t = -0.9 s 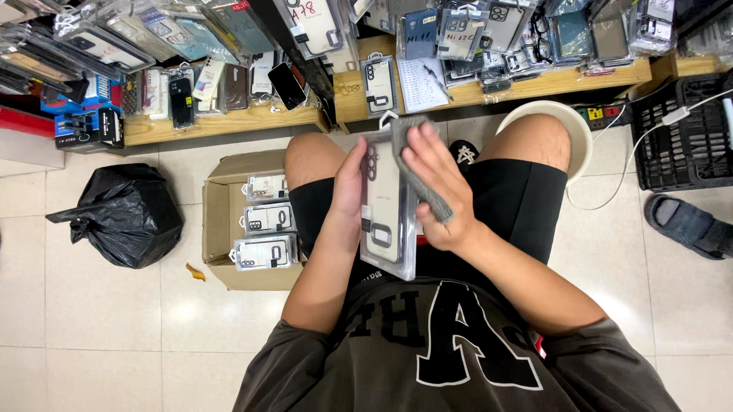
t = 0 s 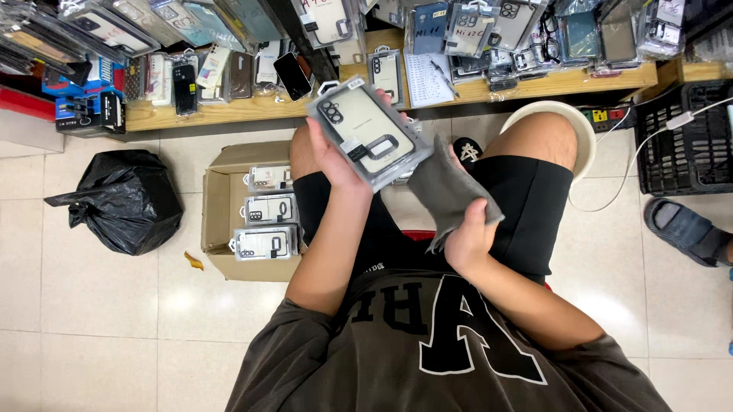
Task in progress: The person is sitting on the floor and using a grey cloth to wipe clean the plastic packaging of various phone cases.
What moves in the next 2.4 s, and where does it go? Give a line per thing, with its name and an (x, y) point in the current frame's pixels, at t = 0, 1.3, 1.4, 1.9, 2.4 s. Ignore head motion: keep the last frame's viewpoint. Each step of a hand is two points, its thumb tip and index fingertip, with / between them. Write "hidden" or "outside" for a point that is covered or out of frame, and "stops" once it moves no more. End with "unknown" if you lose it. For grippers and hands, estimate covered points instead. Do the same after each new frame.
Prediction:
phone case in clear plastic packaging: (364, 133) (358, 141) (356, 138) (374, 140) (400, 185)
grey cloth: (448, 192) (433, 173) (430, 176) (406, 188) (419, 140)
left hand: (309, 116)/(360, 89) (299, 135)/(337, 110) (301, 133)/(344, 98) (365, 113)/(355, 95) (373, 145)/(418, 134)
right hand: (478, 198)/(458, 185) (446, 162)/(423, 153) (460, 159)/(450, 158) (388, 216)/(392, 187) (410, 202)/(409, 130)

